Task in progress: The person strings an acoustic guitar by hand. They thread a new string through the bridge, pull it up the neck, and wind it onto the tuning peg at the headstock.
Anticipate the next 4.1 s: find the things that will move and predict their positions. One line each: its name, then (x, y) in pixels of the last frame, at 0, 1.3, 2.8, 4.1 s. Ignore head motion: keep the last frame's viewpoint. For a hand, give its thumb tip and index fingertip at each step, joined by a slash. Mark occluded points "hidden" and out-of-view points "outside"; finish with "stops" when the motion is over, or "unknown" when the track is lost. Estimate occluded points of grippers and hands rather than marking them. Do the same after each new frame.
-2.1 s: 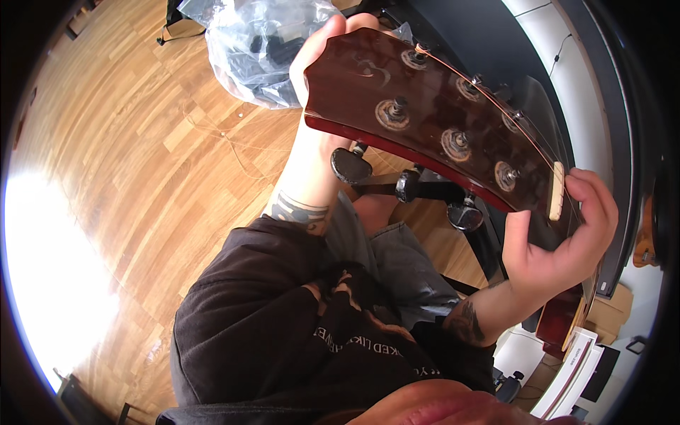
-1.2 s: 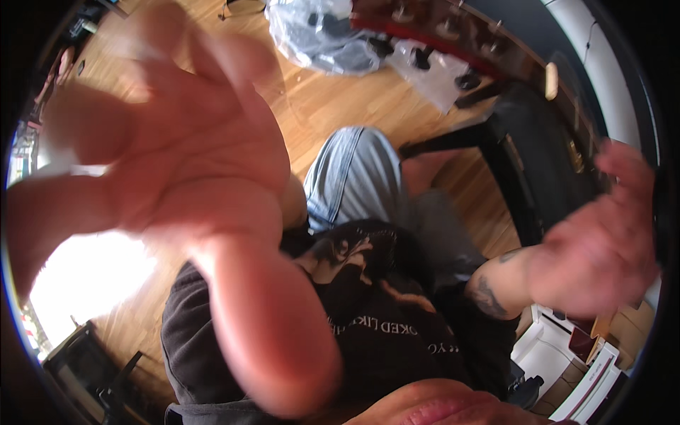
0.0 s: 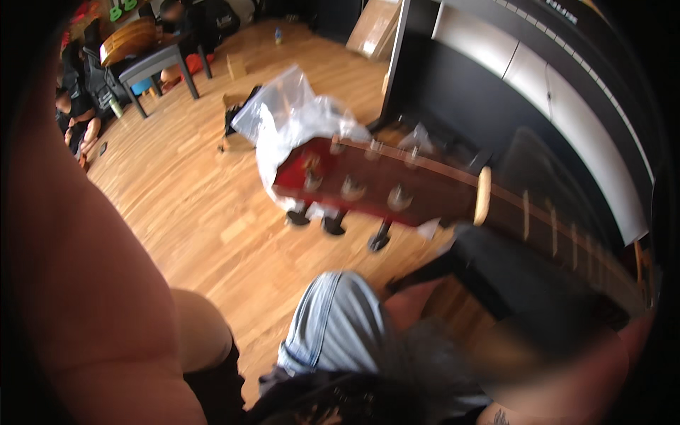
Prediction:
bunch of bronze guitar strings: (266, 240) (266, 240) (414, 398) (410, 410)
left hand: (95, 360)/(63, 313) (370, 253)/(373, 237) (477, 349)/(483, 340) (471, 377)/(479, 361)
right hand: (527, 349)/(551, 323) (384, 386)/(383, 373) (461, 378)/(428, 389) (451, 395)/(424, 406)

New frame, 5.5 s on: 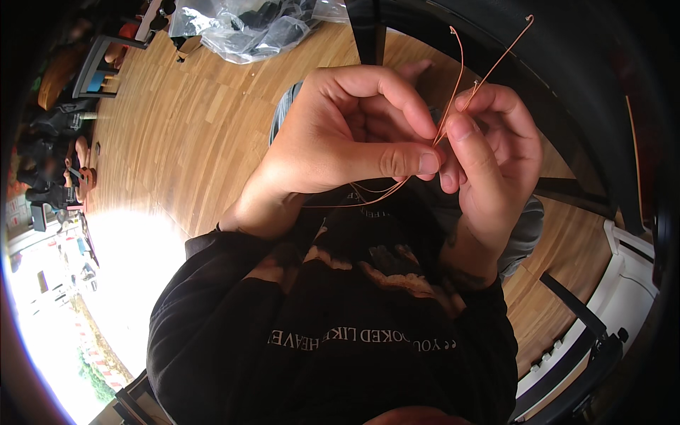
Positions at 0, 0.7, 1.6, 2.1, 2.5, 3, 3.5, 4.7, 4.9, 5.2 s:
single bronze guitar string: (409, 177) (402, 173) (386, 186) (431, 126) (393, 102) (419, 136) (523, 349) hidden hidden (579, 29)
bunch of bronze guitar strings: (382, 191) (376, 189) (371, 193) (416, 123) (303, 84) (311, 79) hidden (236, 87) stops
left hand: (424, 167)/(420, 130) (422, 148)/(431, 120) (421, 160)/(423, 128) (386, 142)/(390, 127) (299, 84)/(297, 81) (305, 67)/(306, 65) (325, 32)/(325, 30) unknown
right hand: (449, 123)/(464, 98) (452, 126)/(461, 94) (473, 115)/(477, 74) (490, 113)/(492, 104) (589, 232)/(588, 204) unknown

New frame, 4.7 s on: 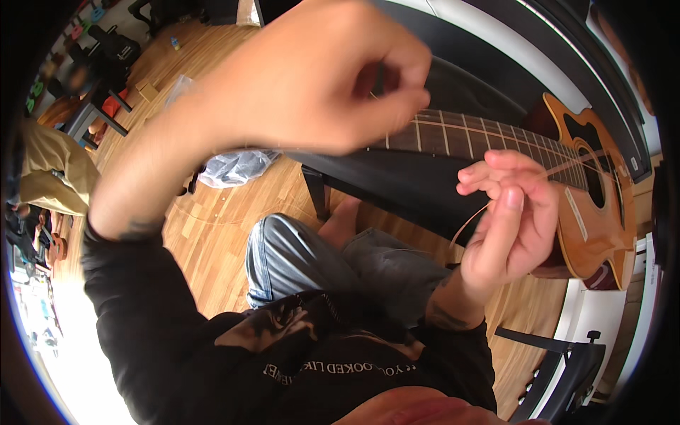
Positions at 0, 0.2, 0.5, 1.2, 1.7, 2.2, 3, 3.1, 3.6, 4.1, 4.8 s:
acoustic guitar: (558, 161) (558, 161) (558, 161) (558, 161) (558, 161) (558, 161) (558, 161) (543, 148) (523, 124) (441, 106) (499, 176)
single bronze guitar string: (457, 236) (458, 216) (439, 209) (461, 242) (507, 278) (523, 294) (520, 281) (516, 289) (561, 314) (580, 284) (579, 283)
black bridge pin: hidden hidden hidden hidden hidden (565, 222) (552, 219) (551, 220) (584, 258) (596, 216) (591, 235)
left hand: (401, 96)/(393, 95) (396, 58)/(402, 55) (404, 62)/(412, 59) (410, 44)/(413, 44) (554, 157)/(570, 157) (562, 227)/(575, 224) (523, 168)/(557, 122) (468, 165)/(510, 113) (416, 98)/(476, 78) (330, 102)/(394, 62) (611, 195)/(606, 190)
right hand: (506, 185)/(513, 172) (497, 122)/(498, 122) (502, 126)/(504, 125) (535, 167)/(541, 169) (561, 200)/(570, 194) (552, 232)/(568, 219) (545, 233)/(555, 226) (543, 233)/(556, 226) (585, 275)/(594, 266) (597, 230)/(599, 220) (592, 252)/(594, 243)

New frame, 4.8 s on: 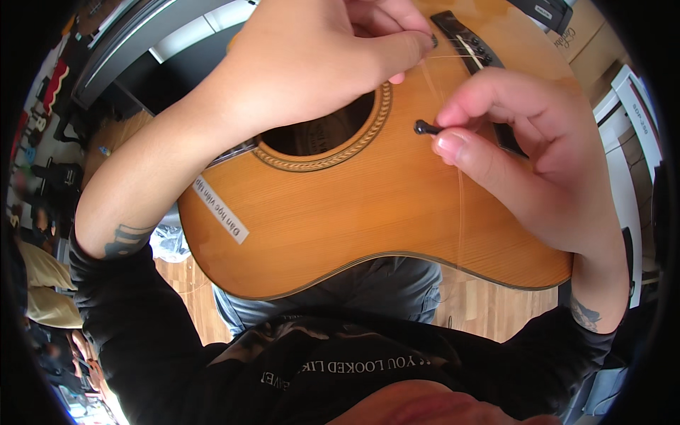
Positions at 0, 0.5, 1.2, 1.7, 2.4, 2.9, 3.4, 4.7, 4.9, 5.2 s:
single bronze guitar string: (460, 207) (405, 215) (407, 232) (402, 235) (346, 206) (351, 216) (326, 215) (345, 224) stops
black bridge pin: (427, 129) (515, 56) (523, 44) (516, 61) (504, 74) (533, 55) (521, 74) hidden hidden (503, 78)
left hand: (435, 48)/(432, 50) (459, 59)/(463, 44) (474, 69)/(480, 65) (485, 75)/(503, 76) (483, 69)/(474, 75) (483, 67)/(485, 70) (473, 58)/(480, 61) (491, 66)/(490, 63) (486, 66)/(484, 63) (484, 63)/(481, 62)
right hand: (451, 149)/(446, 134) (538, 67)/(527, 51) (532, 68)/(523, 55) (518, 86)/(505, 68) (506, 93)/(498, 74) (530, 80)/(517, 55) (526, 72)/(525, 57) (523, 86)/(519, 70) (523, 87)/(519, 69) (523, 84)/(517, 63)

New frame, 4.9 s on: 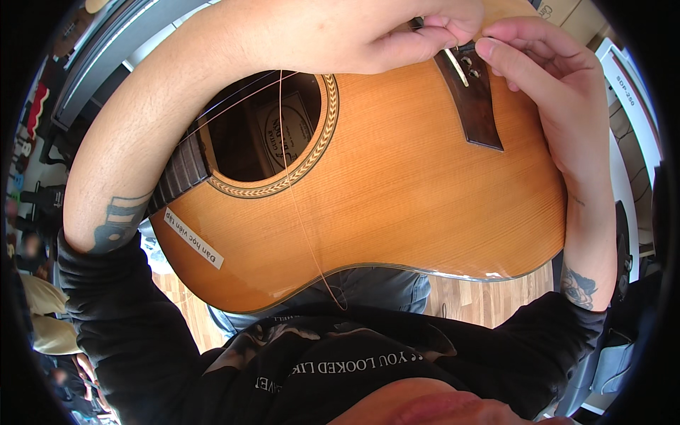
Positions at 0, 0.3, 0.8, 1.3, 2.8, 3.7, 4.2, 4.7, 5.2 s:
acoustic guitar: (170, 178) (170, 178) (170, 178) (170, 178) (170, 178) (170, 178) (188, 139) (160, 147) (160, 147)
single bronze guitar string: (300, 218) (299, 218) (295, 217) (298, 218) (180, 225) (203, 170) (209, 215) (200, 199) (226, 179)
left hand: (439, 32)/(437, 29) (437, 30)/(433, 28) (435, 31)/(420, 24) (427, 29)/(411, 26) (309, 67)/(349, 45) (205, 264)/(191, 175) (212, 220)/(223, 229) (204, 214)/(206, 207) (231, 203)/(215, 190)
right hand: (489, 54)/(484, 36) (488, 50)/(480, 29) (489, 55)/(471, 33) (483, 50)/(470, 27) (472, 56)/(463, 40) (455, 49)/(447, 26) (451, 60)/(456, 36) (238, 268)/(179, 262) (242, 215)/(174, 198)

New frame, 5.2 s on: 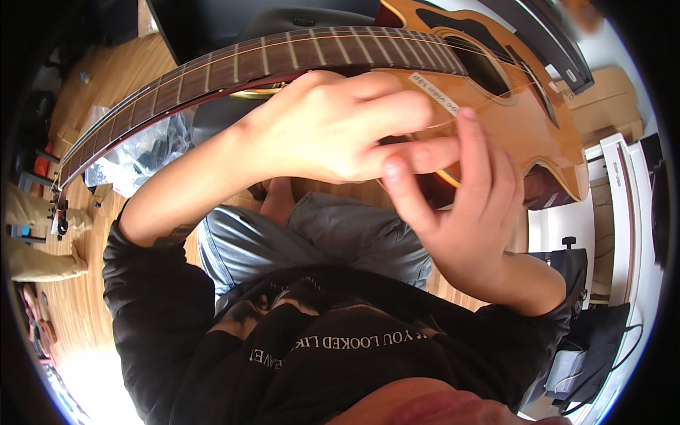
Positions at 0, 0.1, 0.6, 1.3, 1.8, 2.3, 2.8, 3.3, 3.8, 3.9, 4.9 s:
acoustic guitar: (393, 49) (393, 49) (430, 65) (465, 71) (479, 75) (470, 81) (495, 84) (495, 87) (441, 97) (419, 111) (215, 255)
single bronze guitar string: (430, 127) (445, 130) (298, 147) (301, 147) (320, 144) (265, 171) (306, 155) (340, 155) (312, 178) (301, 197) (197, 235)
left hand: (404, 147)/(425, 133) (407, 142)/(435, 134) (215, 176)/(210, 165) (221, 165)/(195, 146) (237, 154)/(221, 131) (207, 172)/(202, 150) (251, 144)/(248, 134) (306, 131)/(305, 120) (290, 186)/(282, 144) (281, 198)/(270, 159) (117, 252)/(109, 243)
right hand: (410, 162)/(428, 122) (436, 158)/(456, 118) (485, 177)/(493, 133) (505, 172)/(520, 130) (382, 159)/(397, 92) (277, 123)/(263, 99) (334, 104)/(300, 78) (375, 101)/(342, 71) (352, 119)/(311, 85) (335, 134)/(300, 96) (127, 225)/(120, 223)

